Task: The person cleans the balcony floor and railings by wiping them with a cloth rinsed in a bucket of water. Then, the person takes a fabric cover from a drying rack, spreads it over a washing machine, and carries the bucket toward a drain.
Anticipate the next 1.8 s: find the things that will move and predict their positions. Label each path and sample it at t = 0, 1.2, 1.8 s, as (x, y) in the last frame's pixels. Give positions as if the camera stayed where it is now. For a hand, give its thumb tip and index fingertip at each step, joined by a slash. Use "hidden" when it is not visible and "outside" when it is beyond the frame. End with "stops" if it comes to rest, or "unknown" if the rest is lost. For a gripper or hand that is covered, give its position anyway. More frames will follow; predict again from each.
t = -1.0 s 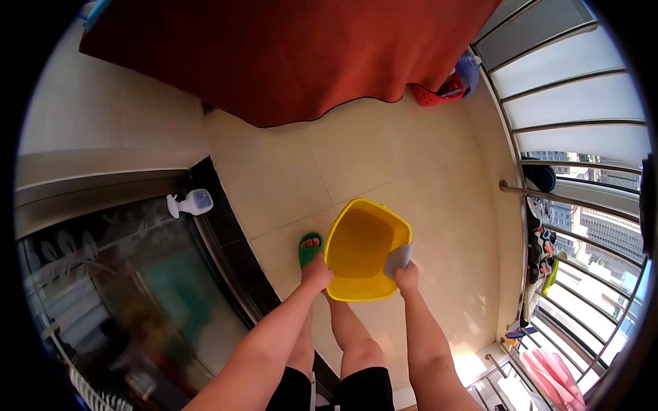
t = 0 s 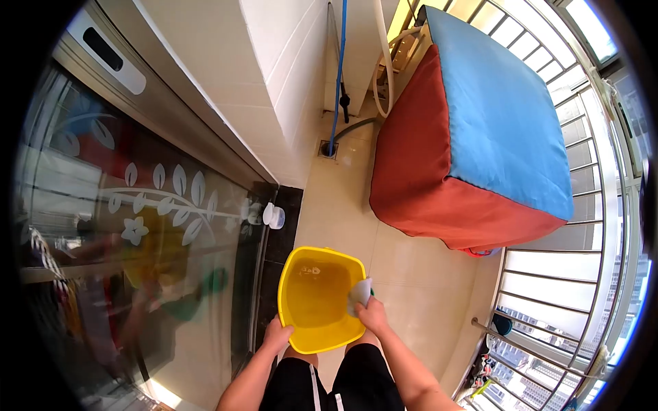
yellow plastic bucket: (320, 298) (335, 232) (325, 211)
gray cleaning cloth: (360, 294) (370, 248) (351, 174)
left hand: (290, 325)/(290, 312) (311, 263)/(310, 250) (304, 230)/(304, 220)
right hand: (358, 300)/(364, 295) (381, 250)/(372, 237) (348, 161)/(353, 165)

